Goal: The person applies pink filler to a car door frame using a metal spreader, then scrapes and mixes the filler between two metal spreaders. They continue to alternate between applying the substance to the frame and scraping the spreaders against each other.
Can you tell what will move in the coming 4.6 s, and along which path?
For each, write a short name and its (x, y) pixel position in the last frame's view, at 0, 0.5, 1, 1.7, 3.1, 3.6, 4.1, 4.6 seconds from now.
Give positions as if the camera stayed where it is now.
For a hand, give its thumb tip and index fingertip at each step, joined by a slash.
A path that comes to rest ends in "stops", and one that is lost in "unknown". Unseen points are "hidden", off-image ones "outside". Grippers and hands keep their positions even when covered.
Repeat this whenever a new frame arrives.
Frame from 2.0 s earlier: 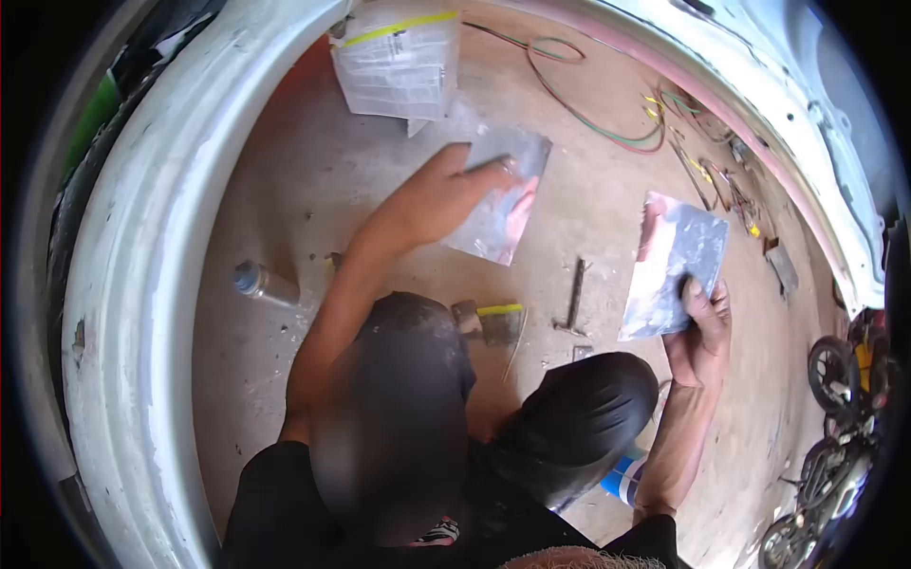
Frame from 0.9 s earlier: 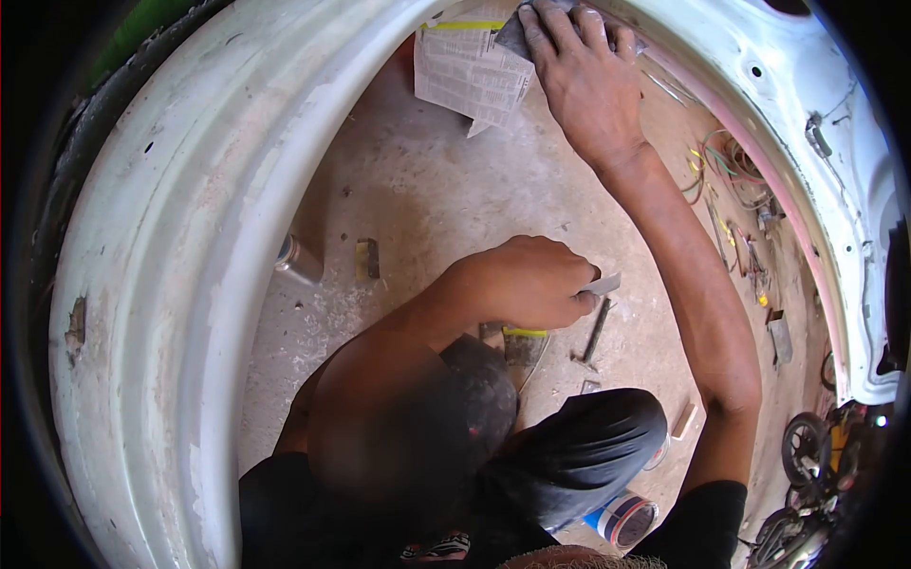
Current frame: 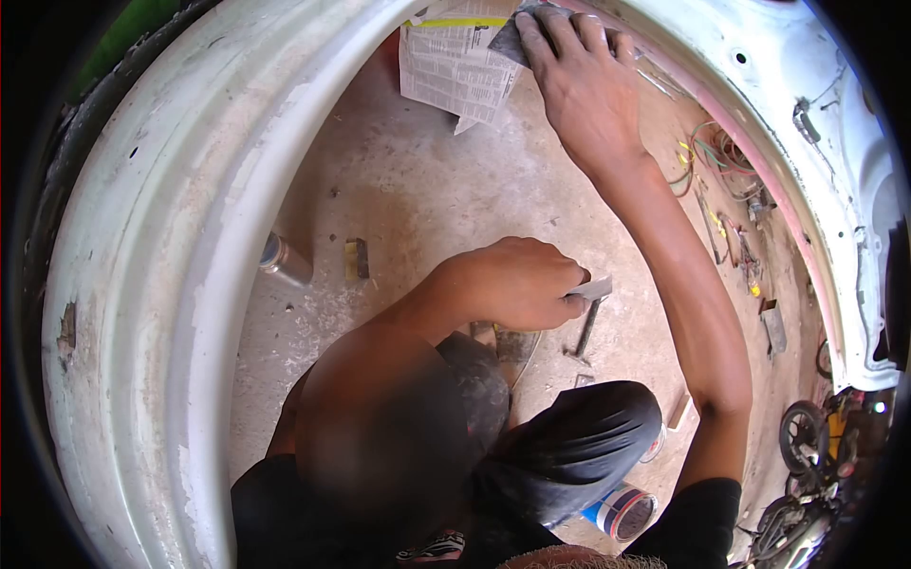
large silver metal spreader: (589, 290) (590, 294) (589, 295) (590, 301) (632, 276) (572, 195) (577, 201) (586, 208)
large dark metal spreader: (531, 37) (585, 55) (624, 79) (664, 116) (663, 328) (730, 246) (685, 130) (712, 157)
left hand: (576, 307)/(562, 292) (580, 313)/(561, 299) (581, 314)/(556, 302) (579, 317)/(553, 307) (653, 234)/(654, 265) (554, 142)/(558, 157) (564, 153)/(575, 158) (578, 153)/(592, 171)
right hand: (543, 57)/(537, 10) (608, 89)/(579, 34) (643, 111)/(619, 53) (675, 151)/(659, 95) (669, 356)/(669, 309) (736, 278)/(739, 225) (693, 166)/(685, 105) (724, 187)/(699, 128)

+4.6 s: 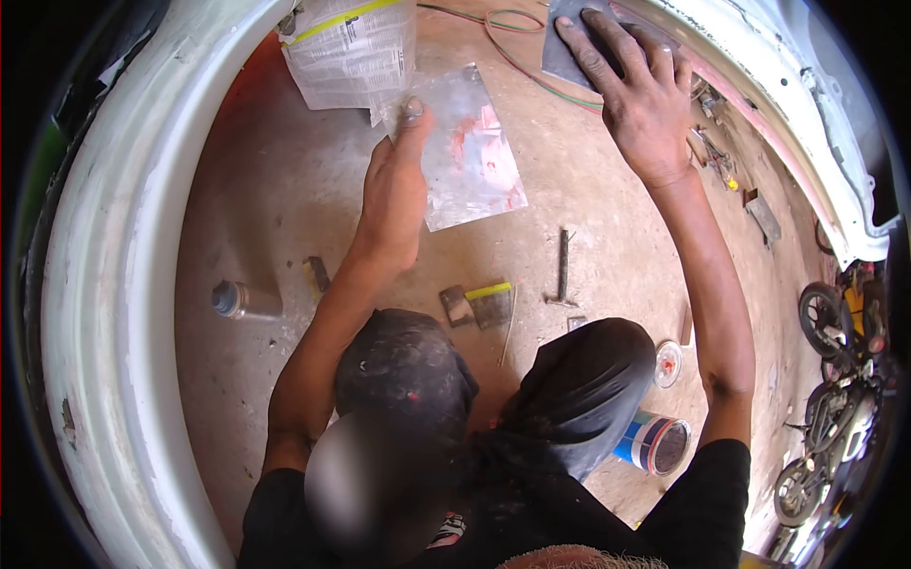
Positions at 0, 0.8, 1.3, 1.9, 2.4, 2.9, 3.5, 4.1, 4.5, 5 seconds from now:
large silver metal spreader: (458, 149) (466, 154) (472, 157) (476, 154) (485, 157) (493, 159) (532, 154) (533, 178) (470, 139) (497, 144)
large dark metal spreader: (588, 43) (650, 72) (684, 101) (701, 110) (720, 125) (736, 136) (639, 205) (623, 214) (655, 228) (747, 151)
left hand: (417, 99)/(458, 109) (427, 112)/(450, 109) (438, 112)/(458, 111) (447, 111)/(459, 107) (453, 106)/(475, 112) (464, 109)/(481, 113) (494, 109)/(541, 120) (524, 145)/(532, 145) (430, 109)/(438, 101) (473, 112)/(476, 106)
right hand: (620, 72)/(553, 17) (671, 108)/(627, 54) (700, 128)/(668, 76) (706, 137)/(694, 87) (725, 148)/(708, 100) (742, 159)/(729, 112) (630, 225)/(622, 168) (640, 234)/(617, 183) (663, 248)/(653, 200) (751, 189)/(749, 133)

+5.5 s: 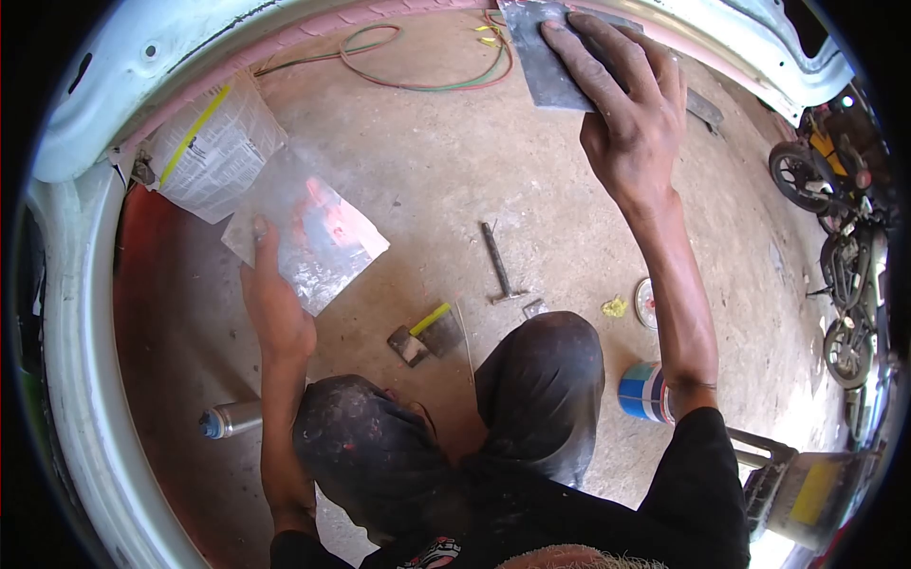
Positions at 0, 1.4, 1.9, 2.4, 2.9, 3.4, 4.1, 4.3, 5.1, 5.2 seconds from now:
large silver metal spreader: (306, 228) (309, 229) (324, 230) (370, 253) (394, 341) (425, 347) (345, 451) stops
large dark metal spreader: (564, 57) (593, 70) (621, 94) (557, 152) (530, 338) (497, 357) stops
small metal spreader: (534, 309) (534, 309) (534, 309) (534, 309) (534, 309) (534, 309) (531, 295) (479, 272) (325, 247) (299, 250)
left hand: (260, 220)/(275, 200) (266, 221)/(279, 200) (280, 215)/(294, 197) (344, 230)/(370, 222) (376, 331)/(390, 330) (411, 349)/(415, 341) (427, 325)/(425, 313) (465, 303)/(463, 286) (326, 245)/(331, 235) (291, 246)/(296, 230)
right hand: (603, 85)/(537, 29) (616, 98)/(571, 42) (642, 113)/(610, 70) (585, 170)/(561, 135) (533, 337)/(529, 335) (519, 346)/(522, 341) (533, 300)/(536, 289) (489, 277)/(489, 270) (350, 261)/(344, 258) (348, 279)/(337, 262)

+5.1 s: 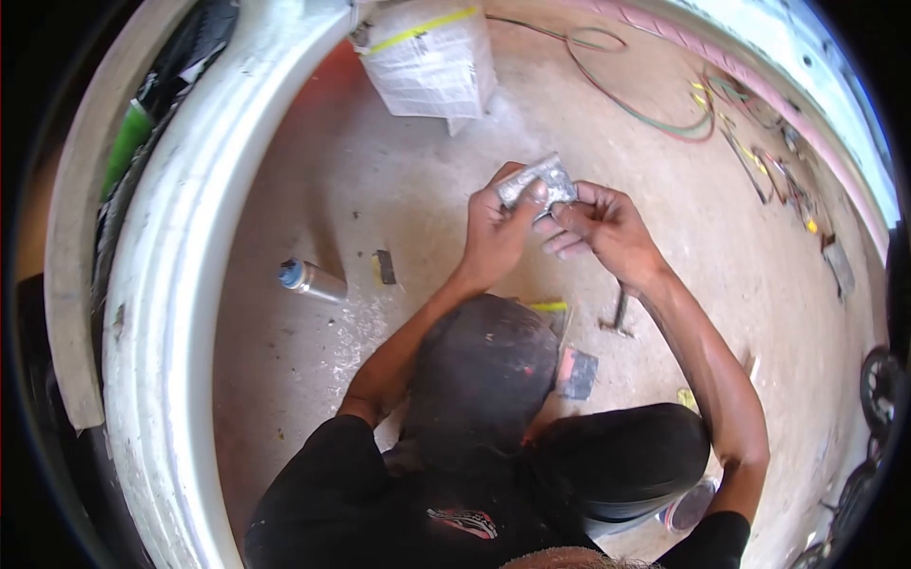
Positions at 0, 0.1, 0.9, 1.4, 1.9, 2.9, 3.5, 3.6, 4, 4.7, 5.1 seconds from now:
small metal spreader: (537, 186) (511, 174) (358, 12) (369, 8) (403, 4) (644, 32) (774, 110) (788, 126) (819, 162) (872, 277) (748, 254)
left hand: (544, 185)/(549, 180) (513, 166)/(520, 157) (368, 7)/(352, 3) (390, 6)/(374, 11) (428, 3)/(398, 0) (658, 46)/(611, 31) (771, 133)/(733, 94) (781, 145)/(747, 106) (808, 178)/(784, 136) (855, 294)/(847, 275) (741, 262)/(728, 249)
right hand: (556, 211)/(547, 206) (546, 224)/(538, 205) (565, 259)/(557, 244) (570, 265)/(562, 252) (585, 280)/(572, 263) (617, 315)/(606, 291) (631, 334)/(619, 309) (636, 340)/(621, 315) (645, 351)/(631, 323) (642, 366)/(639, 326) (626, 366)/(621, 331)

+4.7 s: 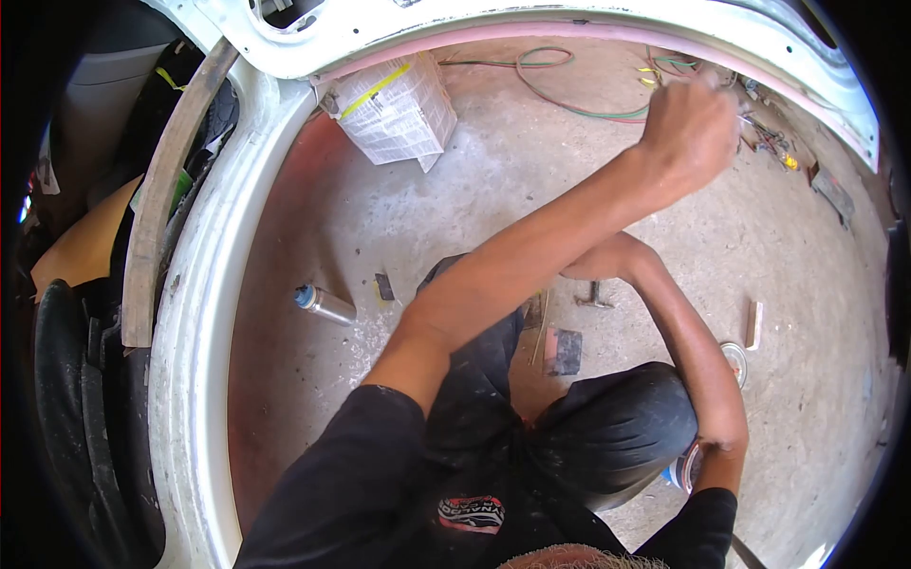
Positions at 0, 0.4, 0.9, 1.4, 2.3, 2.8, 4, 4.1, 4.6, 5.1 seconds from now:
small metal spreader: (723, 91) (605, 153) (542, 151) (535, 155) (527, 125) (524, 130) (518, 113) (525, 114) (578, 124) (794, 180)
left hand: (734, 126)/(716, 117) (610, 166)/(602, 164) (542, 140)/(548, 151) (528, 160)/(533, 158) (523, 133)/(529, 125) (517, 138)/(522, 126) (510, 134)/(517, 135) (519, 132)/(529, 137) (544, 170)/(555, 172) (549, 181)/(558, 186)
right hand: (542, 275)/(540, 250) (544, 289)/(542, 267) (539, 282)/(538, 273) (539, 279)/(546, 274) (514, 226)/(509, 216) (510, 233)/(503, 222) (531, 137)/(529, 134) (534, 136)/(528, 134) (588, 139)/(583, 121) (794, 203)/(800, 178)

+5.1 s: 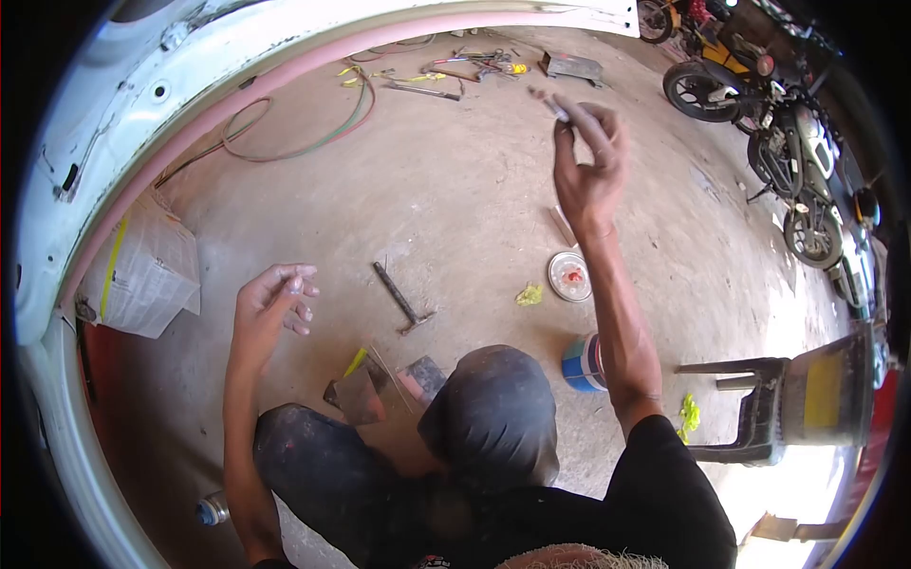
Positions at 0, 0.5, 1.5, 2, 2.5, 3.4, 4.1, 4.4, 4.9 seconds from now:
small metal spreader: (552, 105) (612, 41) (625, 50) (607, 45) (611, 53) (599, 39) (620, 58) (625, 52) (609, 66)
left hand: (298, 279)/(310, 273) (311, 278)/(321, 274) (317, 287)/(327, 284) (320, 289)/(329, 287) stops
right hand: (561, 127)/(560, 101) (612, 55)/(612, 35) (624, 54)/(632, 44) (605, 50)/(615, 42) (611, 58)/(614, 51) (591, 50)/(599, 35) (617, 65)/(627, 58) (625, 53)/(635, 47) (614, 71)/(615, 65)

